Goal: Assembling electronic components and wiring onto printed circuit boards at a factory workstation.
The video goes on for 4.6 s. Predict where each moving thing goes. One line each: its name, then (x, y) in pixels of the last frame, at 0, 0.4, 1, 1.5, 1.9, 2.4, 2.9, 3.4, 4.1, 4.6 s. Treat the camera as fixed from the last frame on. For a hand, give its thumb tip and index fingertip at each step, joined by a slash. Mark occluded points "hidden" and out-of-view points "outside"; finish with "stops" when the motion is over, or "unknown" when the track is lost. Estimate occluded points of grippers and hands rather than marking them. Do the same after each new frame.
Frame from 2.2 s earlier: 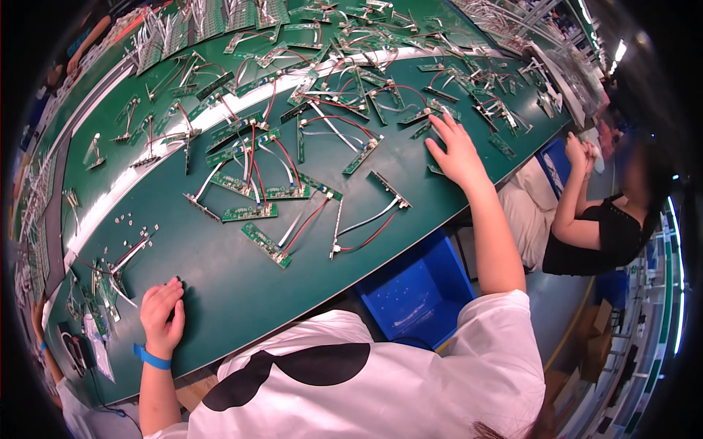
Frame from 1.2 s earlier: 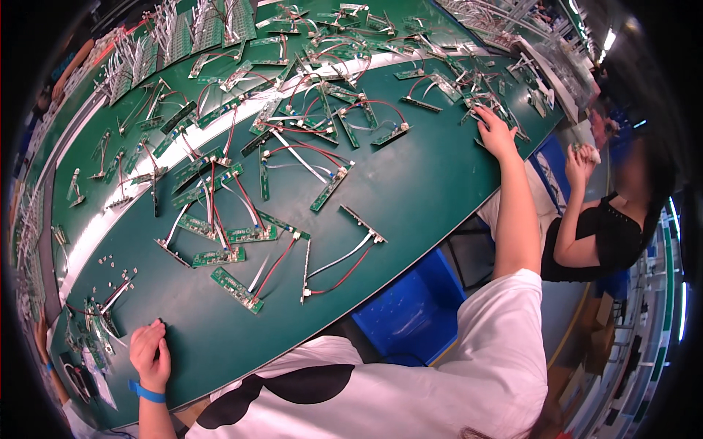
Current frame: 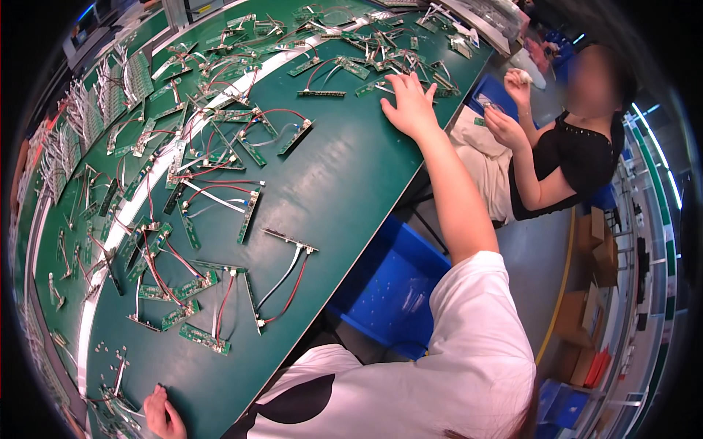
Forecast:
wired pair of green circuit boards: (484, 106) (484, 106) (484, 106) (484, 106) (482, 113) (478, 122) (456, 138) (409, 203) (283, 294) (216, 315)
left hand: (165, 403)/(163, 393) (161, 404)/(158, 392) (157, 402)/(153, 390) (156, 401)/(152, 388) (157, 400)/(152, 388) (156, 399)/(152, 386) (156, 402)/(151, 390) (155, 385)/(157, 371) (254, 430)/(261, 372) (191, 383)/(217, 342)
right hand: (387, 102)/(390, 81) (361, 124)/(371, 101) (417, 135)/(424, 127) (469, 126)/(462, 116) (482, 123)/(471, 108) (472, 133)/(457, 118) (439, 180)/(414, 167) (376, 294)/(331, 294) (271, 415)/(251, 410) (250, 398)/(250, 386)

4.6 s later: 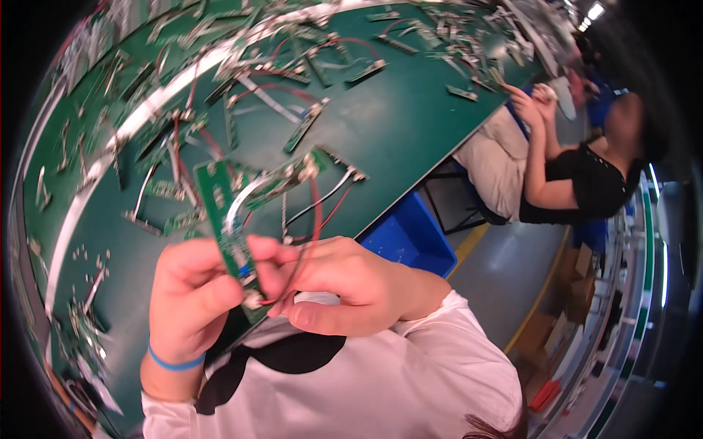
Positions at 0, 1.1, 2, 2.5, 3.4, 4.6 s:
wired pair of green circuit boards: (258, 214) (241, 335) (144, 400) (122, 400) (149, 372) (238, 279)
left hand: (233, 286)/(268, 239) (222, 270)/(278, 305) (190, 388)/(167, 337) (183, 384)/(154, 342) (196, 394)/(164, 337) (175, 298)/(175, 252)
right hand: (291, 320)/(288, 306) (309, 245)/(295, 245) (209, 308)/(205, 320) (164, 389)/(177, 343) (192, 358)/(177, 357) (386, 215)/(372, 226)

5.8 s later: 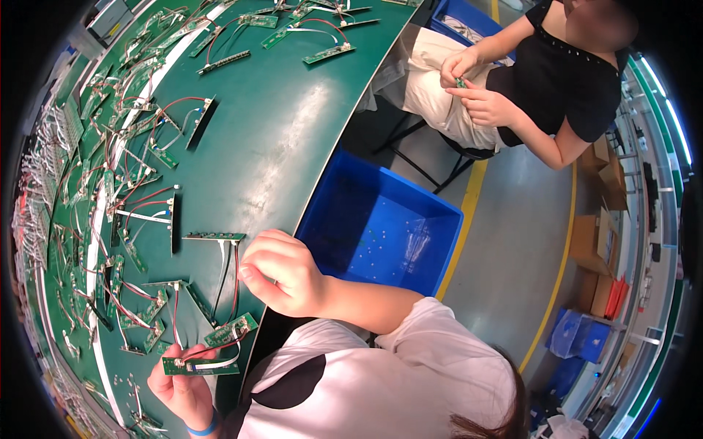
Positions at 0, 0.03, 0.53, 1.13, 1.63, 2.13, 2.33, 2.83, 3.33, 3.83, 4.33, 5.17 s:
wired pair of green circuit boards: (214, 351) (215, 352) (216, 358) (207, 368) (236, 414) (246, 434) (250, 427) (226, 418) (216, 415) (165, 411) (163, 406) (171, 391)
left hand: (175, 376)/(172, 343) (175, 375)/(171, 340) (179, 380)/(178, 349) (176, 389)/(176, 354) (166, 437)/(188, 412) outside outside (181, 429)/(205, 438) (176, 423)/(187, 422) (144, 425)/(138, 410) (142, 420)/(135, 407) (153, 408)/(145, 394)
right hand: (242, 269)/(257, 276) (240, 270)/(256, 278) (223, 296)/(239, 302) (215, 312)/(224, 318) (162, 388)/(199, 395) outside/(206, 438) (196, 435)/(209, 431) (176, 420)/(188, 417) (150, 404)/(161, 403) (186, 400)/(202, 399) (184, 421)/(188, 423) (321, 290)/(349, 295)

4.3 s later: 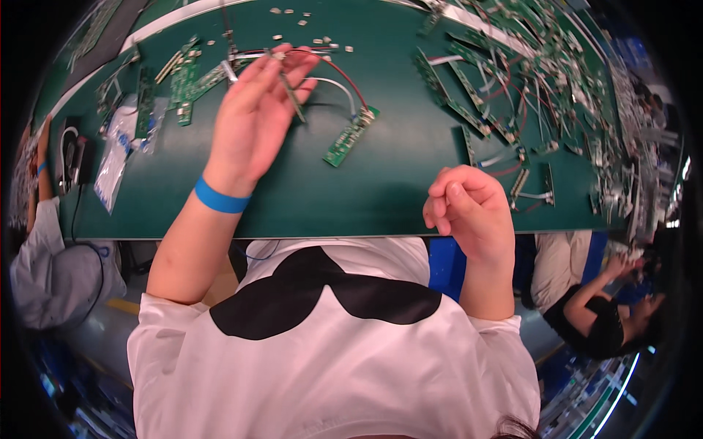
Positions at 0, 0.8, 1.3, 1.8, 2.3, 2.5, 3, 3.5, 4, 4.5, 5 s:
wired pair of green circuit boards: (490, 157) (490, 157) (482, 149) (495, 174) (455, 169) (450, 173) (446, 166) (489, 171) (585, 187) (588, 173) (594, 178)
left hand: (271, 61)/(294, 47) (287, 85)/(289, 68) (300, 93)/(286, 54) (299, 91)/(285, 53) (433, 162)/(447, 168) (418, 144)/(439, 156) (416, 135)/(441, 151) (423, 153)/(436, 164) (435, 156)/(439, 161) (430, 164)/(434, 165) (432, 162)/(438, 164)
right hand: (452, 184)/(436, 187) (481, 245)/(476, 265) (464, 167)/(471, 151) (486, 203)/(480, 197) (439, 194)/(440, 187) (467, 215)/(483, 183) (448, 188)/(468, 155) (498, 177)/(506, 164) (603, 201)/(601, 189) (591, 178)/(593, 177) (541, 184)/(547, 177)

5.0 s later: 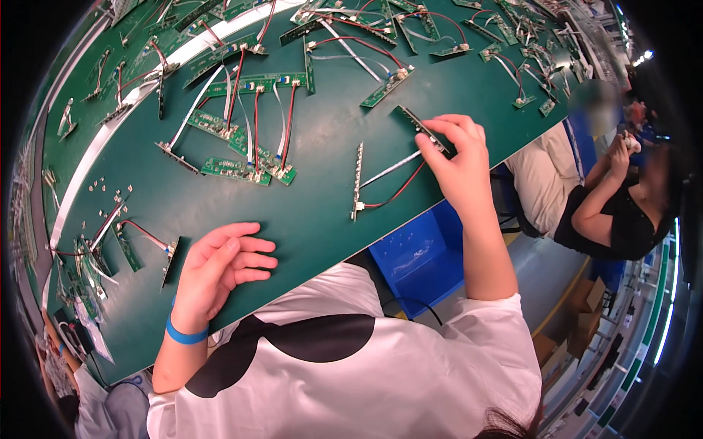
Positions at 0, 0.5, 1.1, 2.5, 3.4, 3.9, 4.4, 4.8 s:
wired pair of green circuit boards: (392, 167) (429, 187) (495, 96) hidden hidden hidden hidden hidden
narrow green LED board: hidden hidden hidden (88, 340) (121, 325) (147, 306) (152, 299) (152, 306)
left hand: (234, 238)/(256, 224) (233, 241)/(255, 226) (254, 253)/(269, 233) (101, 355)/(90, 340) (143, 368)/(129, 349) (160, 331)/(171, 346) (151, 316)/(168, 337) (145, 324)/(164, 342)
right hand: (426, 138)/(433, 123) (466, 139)/(454, 133) (515, 85)/(516, 90) (143, 254)/(116, 241) (96, 269)/(133, 325) (139, 294)/(157, 304) (144, 284)/(169, 293) (151, 293)/(172, 297)

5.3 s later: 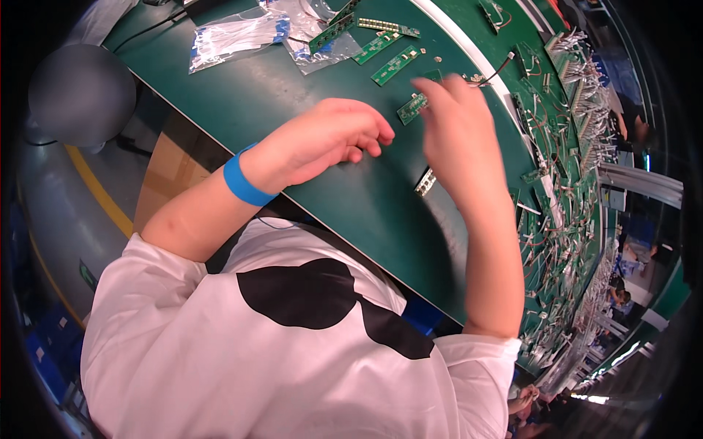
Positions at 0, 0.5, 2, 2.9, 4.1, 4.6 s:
narrow green LED board: (395, 65) (382, 95) (469, 237) (449, 258) (397, 143) (397, 143)
narrow green LED board: (377, 46) (377, 46) (377, 46) (377, 46) (379, 43) (419, 154)
left hand: (368, 123)/(386, 135) (360, 98)/(356, 128) (423, 259)/(422, 266) (403, 301)/(397, 305) (344, 97)/(326, 131) (357, 94)/(344, 145)
right hand: (425, 121)/(429, 88) (417, 87)/(412, 80) (499, 201)/(475, 223) (451, 228)/(440, 267) (399, 53)/(393, 41) (426, 171)/(428, 162)

